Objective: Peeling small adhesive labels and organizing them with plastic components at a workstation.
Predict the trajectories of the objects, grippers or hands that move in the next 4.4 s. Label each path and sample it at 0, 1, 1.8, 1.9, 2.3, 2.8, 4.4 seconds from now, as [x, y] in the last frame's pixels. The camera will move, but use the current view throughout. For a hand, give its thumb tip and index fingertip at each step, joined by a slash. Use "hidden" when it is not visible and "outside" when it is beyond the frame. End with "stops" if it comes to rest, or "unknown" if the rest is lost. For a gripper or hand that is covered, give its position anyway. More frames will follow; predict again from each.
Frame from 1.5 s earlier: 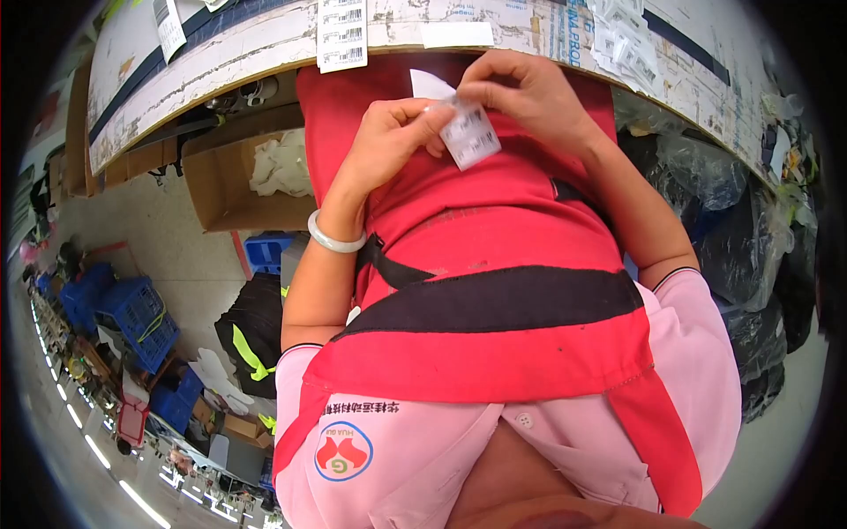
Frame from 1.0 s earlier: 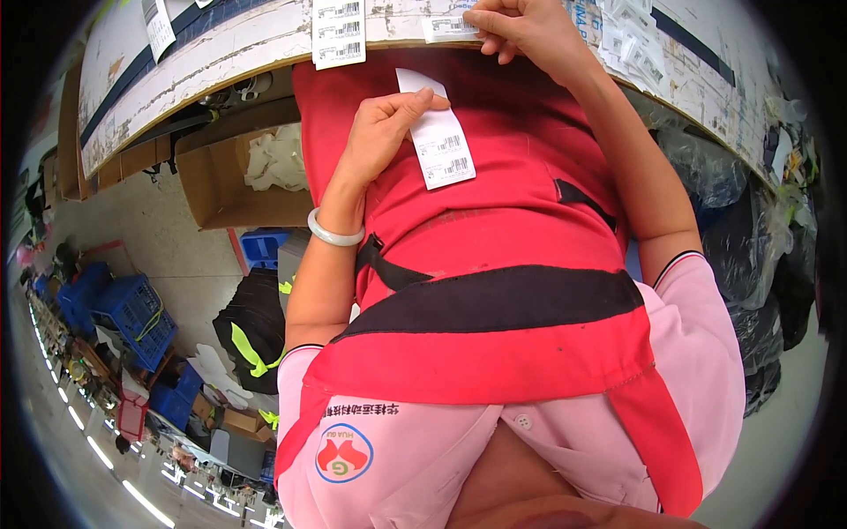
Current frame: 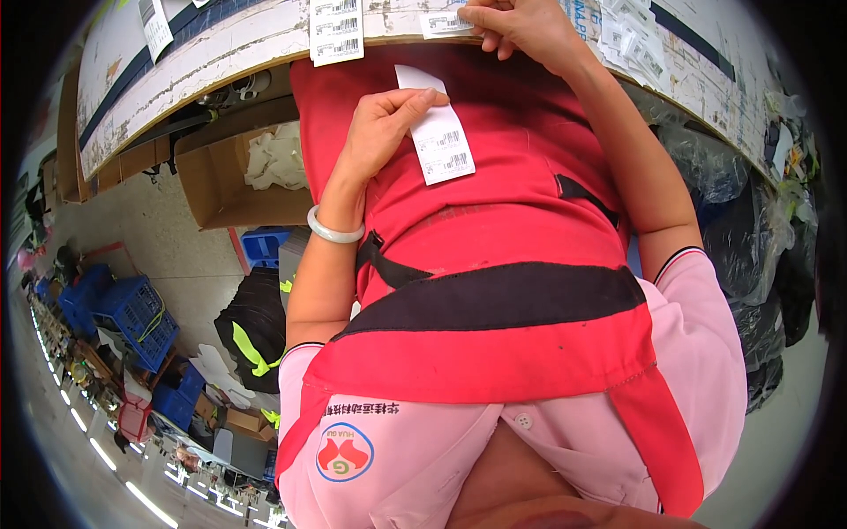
white label backing strip: [434, 126] [421, 125] [431, 108] [426, 101] [429, 101] [432, 115] hidden
small barcode label: [446, 21] [545, 24] hidden hidden hidden hidden hidden
small barcode label: [442, 139] [427, 139] [443, 119] [434, 112] [432, 107] [446, 22] [440, 23]
left hand: [429, 95]/[442, 102] [413, 96]/[429, 92] [430, 96]/[441, 84] [423, 91]/[434, 79] [438, 108]/[448, 104] [423, 89]/[445, 105] unknown
right hand: [466, 11]/[467, 20] [575, 23]/[569, 27] [481, 111]/[481, 118] [456, 119]/[457, 125] [458, 92]/[455, 88] [475, 14]/[474, 24] [460, 14]/[462, 24]

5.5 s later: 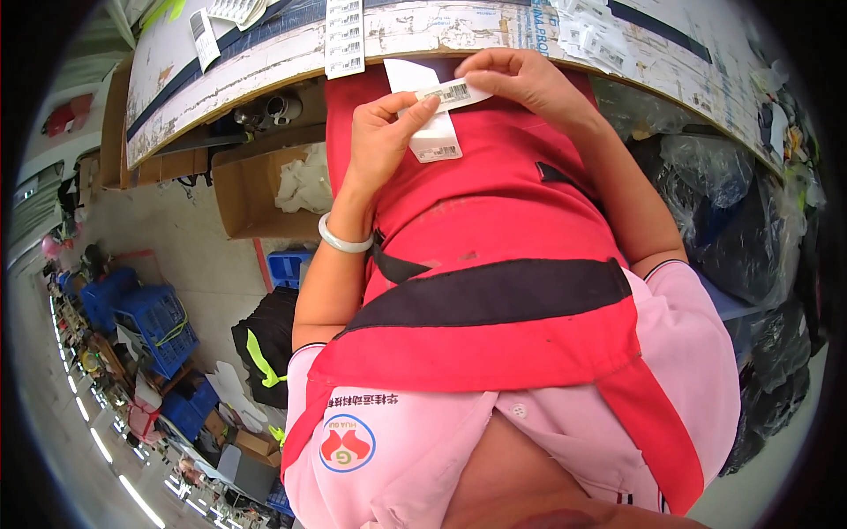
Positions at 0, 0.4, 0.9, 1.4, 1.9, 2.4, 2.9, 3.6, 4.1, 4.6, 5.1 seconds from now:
white label backing strip: [425, 116] [408, 88] outside stops
small barcode label: [450, 94] [574, 43] hidden hidden hidden hidden hidden hidden hidden hidden hidden
stack of white barcode tags: [593, 44] [593, 44] [603, 42] [601, 43] [607, 26] [606, 26] outside outside outside [506, 5] [508, 11]
left hand: [433, 103]/[439, 102] [416, 77]/[425, 72] outside [582, 28]/outside [586, 40]/[575, 11] [588, 53]/[573, 11] [555, 29]/outside [503, 32]/outside [498, 40]/outside [507, 38]/outside [494, 42]/outside
right hand: [471, 74]/[460, 74] [587, 43]/[584, 43] [620, 68]/[633, 52] [597, 70]/[607, 47] [591, 65]/[600, 39] [593, 64]/[607, 41] [599, 50]/[614, 25] [515, 1]/outside [514, 34]/[501, 10] [505, 58]/[494, 7] [515, 44]/outside

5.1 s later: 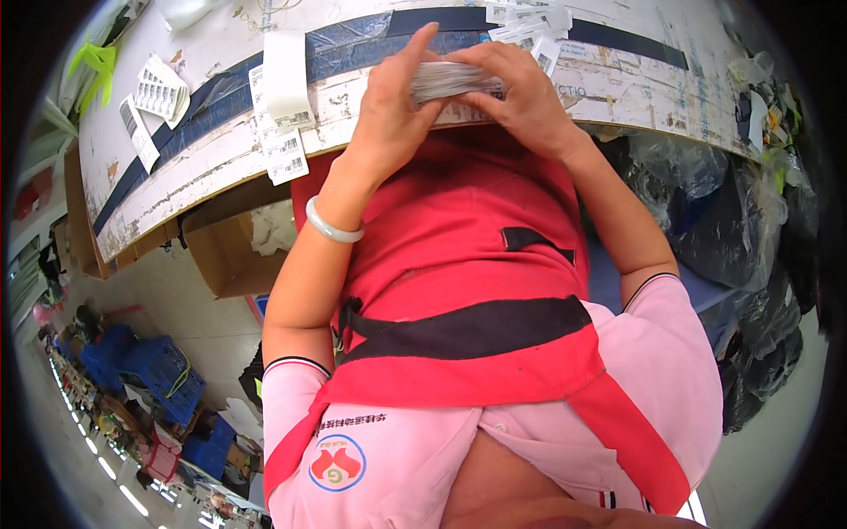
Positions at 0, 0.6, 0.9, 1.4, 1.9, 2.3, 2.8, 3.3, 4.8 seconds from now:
stack of white barcode tags: [454, 81] [432, 76] [438, 81] [461, 79] [457, 80] [455, 80] [439, 77] [448, 76] [438, 84]
left hand: [442, 102]/[435, 32] [427, 94]/[389, 23] [441, 103]/[407, 23] [451, 107]/[445, 31] [449, 103]/[443, 30] [449, 104]/[444, 30] [464, 100]/[405, 15] [453, 101]/[407, 20] [434, 80]/[389, 23]
right hand: [466, 101]/[452, 48] [448, 97]/[435, 54] [447, 100]/[433, 56] [505, 46]/[499, 12] [526, 31]/[503, 9] [512, 14]/outside [446, 23]/[425, 4] [497, 19]/outside [457, 98]/[452, 63]

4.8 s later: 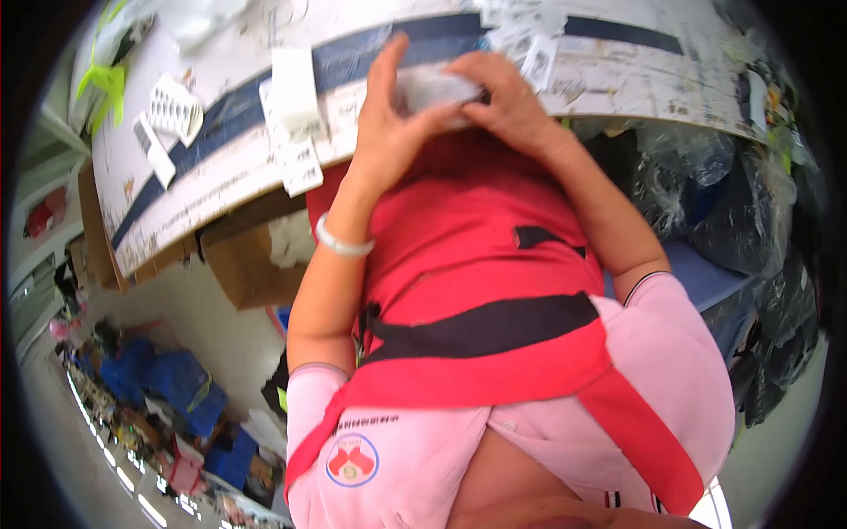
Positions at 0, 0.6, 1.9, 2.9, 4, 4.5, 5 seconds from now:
stack of white barcode tags: [438, 94] [446, 90] [408, 77] [397, 123] [410, 78] [411, 83] [403, 82]
left hand: [433, 90]/[385, 39] [442, 112]/[442, 74] [401, 89]/[417, 69] [391, 141]/[397, 109] [397, 105]/[402, 61] [396, 115]/[394, 63] [516, 117]/[524, 90]
right hand: [458, 106]/[449, 72] outside [424, 96]/[421, 91] [436, 95]/[419, 105] [424, 62]/[409, 32] outside [501, 22]/outside

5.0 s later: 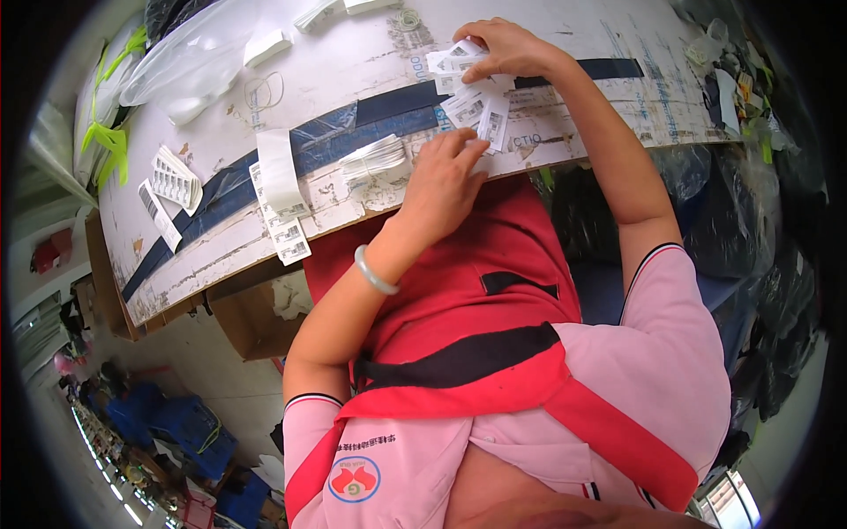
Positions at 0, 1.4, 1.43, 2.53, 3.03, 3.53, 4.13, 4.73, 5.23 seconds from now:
stack of white barcode tags: [474, 90] [499, 98] [497, 98] [494, 98] [502, 97] [515, 119] [507, 124] [511, 121] [519, 122]
left hand: [480, 176]/[486, 149] [478, 115]/[465, 85] [478, 115]/[465, 86] [473, 107]/[458, 89] [482, 112]/[468, 95] [487, 138]/[482, 96] [487, 139]/[469, 85] [489, 142]/[478, 90] [493, 141]/[488, 89]
right hand: [464, 78]/[457, 39] [507, 109]/[502, 84] [514, 110]/[510, 87] [508, 123]/[502, 110] [498, 104]/[502, 95] [494, 132]/[488, 84] [490, 145]/[485, 105] [522, 112]/[529, 107] [543, 72]/[522, 50]

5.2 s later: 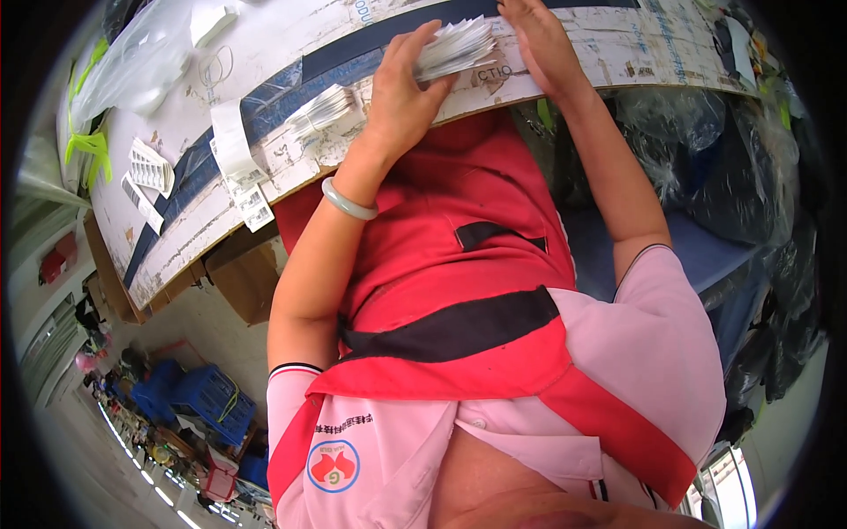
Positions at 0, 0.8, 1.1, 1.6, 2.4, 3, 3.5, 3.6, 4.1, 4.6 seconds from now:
stack of white barcode tags: [454, 48] [447, 51] [437, 55] [440, 53] [440, 67] [433, 72] [442, 67] [447, 64] [441, 65] [456, 69]
left hand: [455, 78]/[439, 22] [450, 77]/[414, 10] [448, 78]/[405, 9] [444, 79]/[410, 10] [434, 85]/[420, 42] [429, 92]/[382, 30] [424, 95]/[403, 28] [425, 95]/[406, 29] [428, 87]/[411, 30] [437, 82]/[436, 60]
right hand: outside outside [443, 79]/[441, 9] [476, 19]/outside [448, 79]/[441, 48] [448, 87]/[435, 53] [451, 82]/[434, 36] [462, 41]/[446, 12] [442, 79]/[433, 37] [454, 77]/[443, 61]

